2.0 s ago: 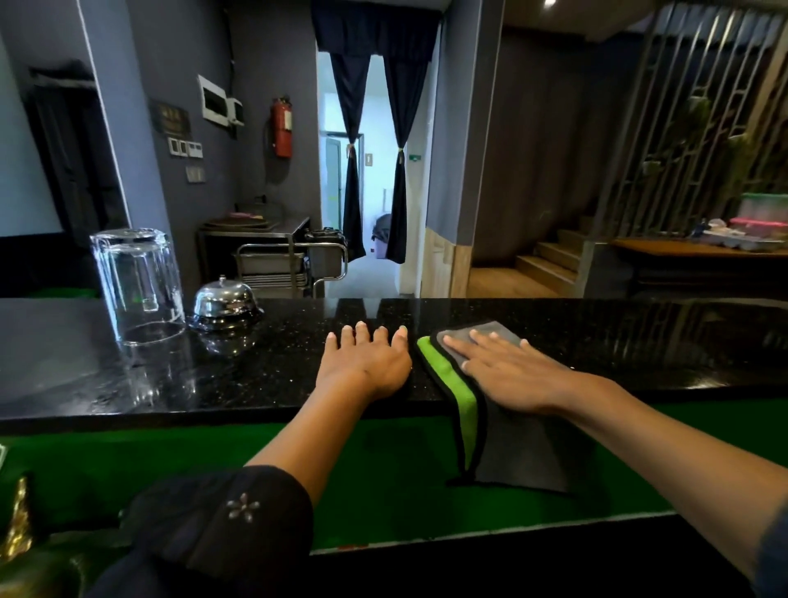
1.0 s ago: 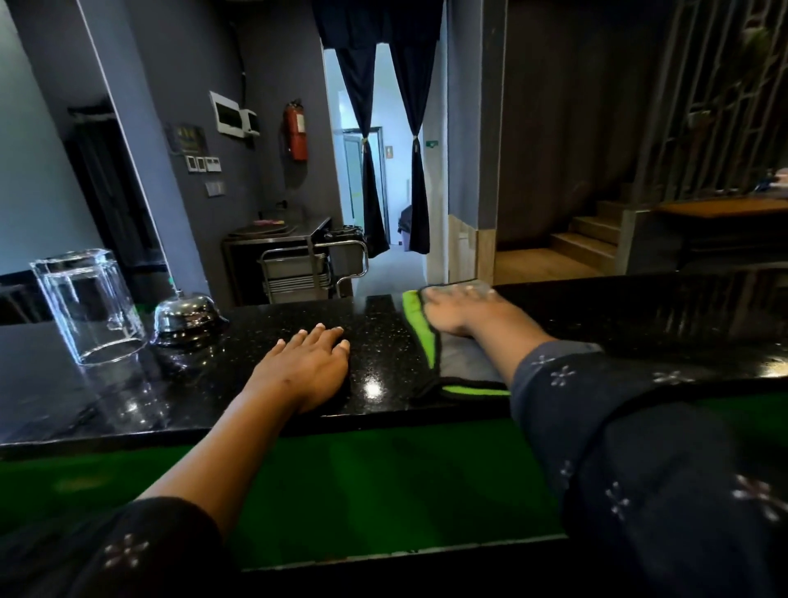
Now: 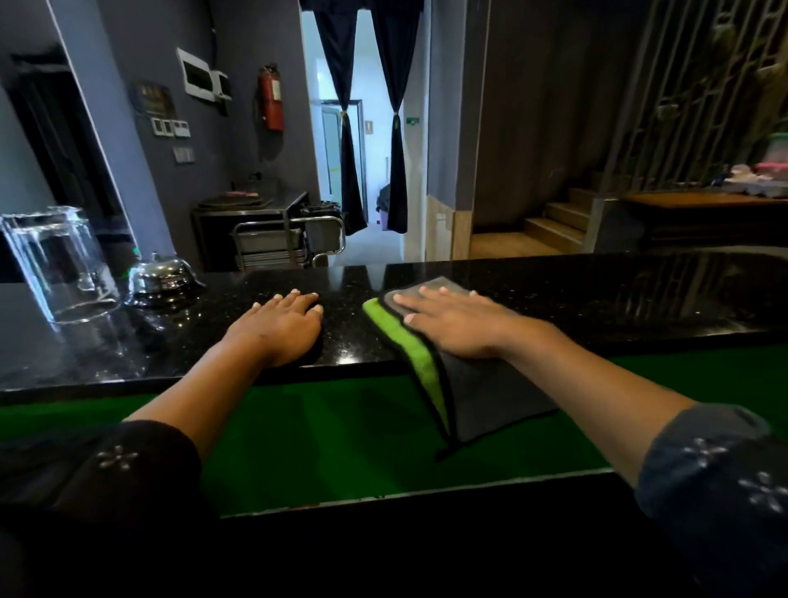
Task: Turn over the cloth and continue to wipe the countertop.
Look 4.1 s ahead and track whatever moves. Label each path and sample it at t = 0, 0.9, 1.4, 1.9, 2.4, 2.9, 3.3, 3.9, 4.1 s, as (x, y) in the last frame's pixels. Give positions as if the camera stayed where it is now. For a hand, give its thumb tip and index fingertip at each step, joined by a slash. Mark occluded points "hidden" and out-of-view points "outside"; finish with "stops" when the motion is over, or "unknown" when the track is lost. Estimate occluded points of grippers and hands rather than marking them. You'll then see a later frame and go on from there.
gray and green cleaning cloth: (468, 367) (523, 371) (525, 359) (471, 315) (494, 322) (530, 339) (545, 367) (552, 349) (525, 331)
left hand: (318, 305)/(313, 289) (323, 309)/(317, 296) (420, 292)/(400, 278) (416, 290)/(403, 278) (416, 290)/(400, 276) (419, 290)/(401, 276) (432, 289)/(402, 278) (456, 296)/(420, 279) (459, 295)/(422, 279)
right hand: (406, 310)/(395, 291) (477, 306)/(471, 289) (478, 303)/(468, 283) (446, 268)/(438, 259) (461, 274)/(457, 263) (481, 280)/(476, 267) (497, 308)/(483, 289) (484, 292)/(470, 277) (475, 276)/(465, 265)

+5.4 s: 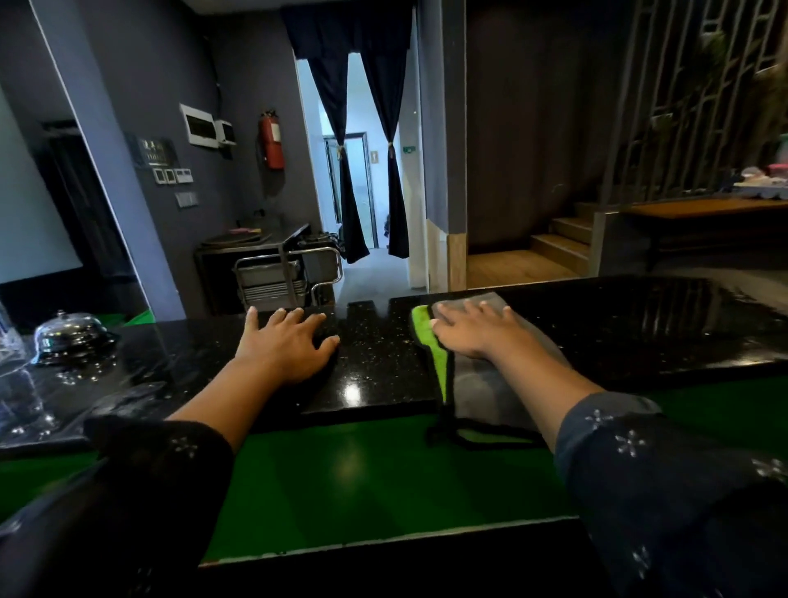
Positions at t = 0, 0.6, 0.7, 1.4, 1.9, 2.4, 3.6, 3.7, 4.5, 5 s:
gray and green cleaning cloth: (478, 376) (458, 356) (444, 362) (443, 364) (553, 333) (512, 420) (550, 406) (562, 424) (525, 346) (544, 355)
left hand: (342, 334)/(324, 309) (393, 343)/(378, 323) (390, 339)/(377, 320) (391, 342)/(377, 321) (391, 343)/(380, 320) (387, 337)/(378, 322) (402, 342)/(382, 329) (406, 340)/(398, 329) (475, 338)/(457, 320) (477, 339)/(459, 320)
right hand: (435, 320)/(441, 300) (420, 307)/(430, 293) (398, 314)/(406, 298) (392, 314)/(397, 298) (511, 288)/(521, 282) (449, 354)/(442, 331) (494, 324)/(494, 308) (500, 338)/(494, 320) (494, 295)/(502, 287) (494, 311)/(498, 297)

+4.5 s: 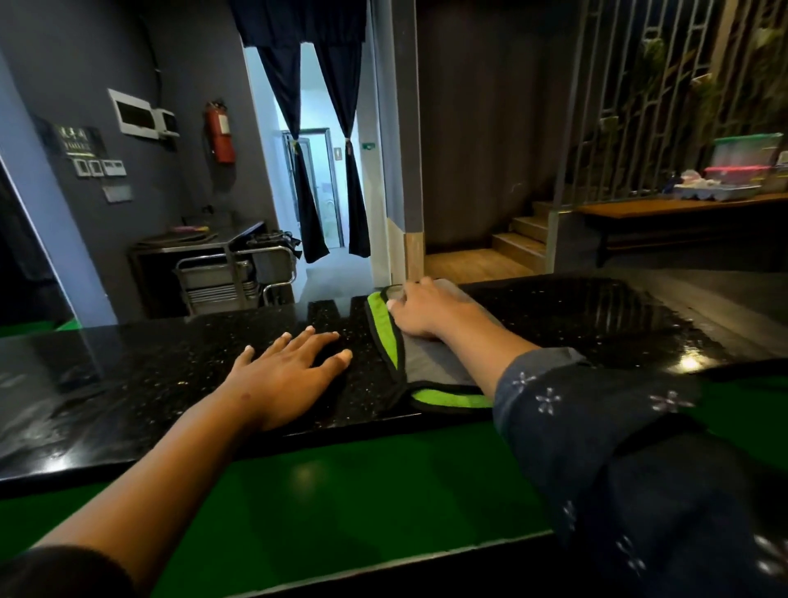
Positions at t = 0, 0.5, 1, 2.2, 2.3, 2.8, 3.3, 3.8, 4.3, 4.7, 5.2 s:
gray and green cleaning cloth: (428, 354) (441, 366) (516, 325) (464, 422) (514, 413) (442, 426) (599, 356) (630, 330) (582, 310) (637, 366) (581, 344)
left hand: (348, 351)/(340, 328) (349, 352)/(341, 328) (348, 351)/(341, 326) (342, 347)/(339, 324) (343, 349)/(339, 325) (344, 347)/(341, 323) (440, 327)/(408, 321) (521, 322)/(486, 302) (517, 324)/(487, 303) stops
right hand: (391, 298)/(407, 288) (382, 317)/(397, 300) (479, 283)/(490, 276) (435, 368)/(427, 340) (478, 349)/(476, 327) (395, 356)/(401, 330) (560, 298)/(562, 286) (587, 292)/(582, 285) (557, 268)/(554, 263) (583, 305)/(569, 288) (540, 296)/(540, 283)

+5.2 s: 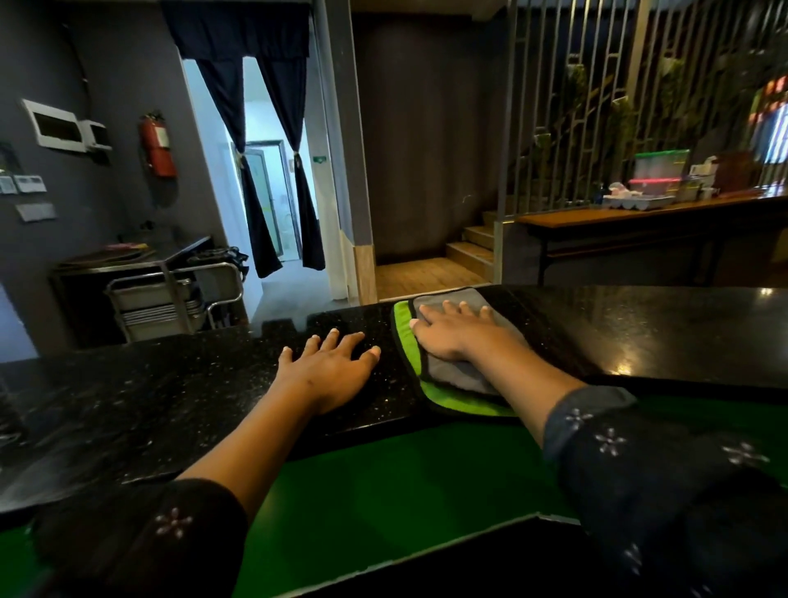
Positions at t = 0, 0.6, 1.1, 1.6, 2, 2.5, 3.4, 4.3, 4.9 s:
gray and green cleaning cloth: (453, 365) (439, 384) (406, 414) (352, 423) (98, 469) (245, 417) (50, 498) (20, 473) outside
left hand: (376, 347)/(362, 328) (368, 341)/(357, 322) (74, 426)/(83, 394) outside outside/(0, 408) outside/(6, 405) outside outside outside
right hand: (411, 321)/(420, 306) (392, 331)/(404, 315) (342, 353)/(360, 331) (281, 370)/(293, 349) outside/(46, 388) (177, 369)/(210, 341) outside/(1, 405) outside outside

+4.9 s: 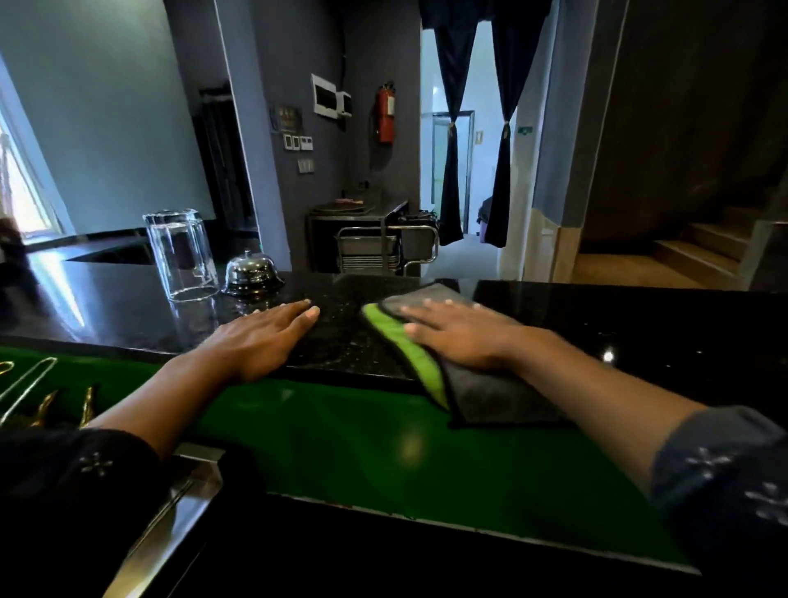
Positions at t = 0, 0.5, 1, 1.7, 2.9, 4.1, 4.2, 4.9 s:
gray and green cleaning cloth: (462, 367) (406, 372) (413, 361) (311, 347) (327, 353) (398, 387) stops
left hand: (317, 310)/(314, 296) (319, 313)/(313, 300) (257, 320)/(260, 306) (235, 301)/(240, 285) (191, 300)/(210, 295) (301, 313)/(289, 312) (350, 341)/(314, 324) (363, 337)/(376, 308)
right hand: (405, 324)/(400, 304) (357, 319)/(368, 298) (368, 303)/(385, 290) (264, 300)/(288, 282) (279, 303)/(305, 287) (419, 320)/(466, 301) (419, 341)/(473, 332) (443, 328)/(443, 307)

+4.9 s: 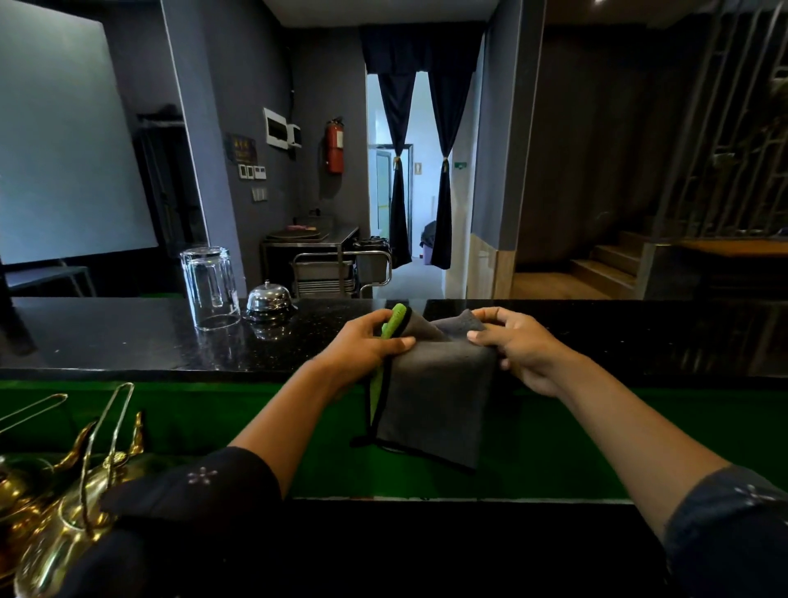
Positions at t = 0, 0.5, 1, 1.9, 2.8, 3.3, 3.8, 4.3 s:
gray and green cleaning cloth: (431, 385) (437, 349) (451, 377) (462, 360) (414, 355) (305, 377) (240, 345) (242, 352)
left hand: (412, 345)/(415, 324) (394, 339)/(412, 337) (399, 326)/(418, 294) (368, 301)/(391, 272) (384, 300)/(371, 293) (250, 309)/(247, 288) (198, 294)/(189, 282) (223, 316)/(220, 306)
right hand: (466, 335)/(463, 320) (489, 318)/(483, 320) (513, 315)/(489, 308) (529, 290)/(514, 276) (466, 318)/(476, 314) (339, 324)/(341, 324) (266, 305)/(276, 307) (256, 317)/(258, 306)

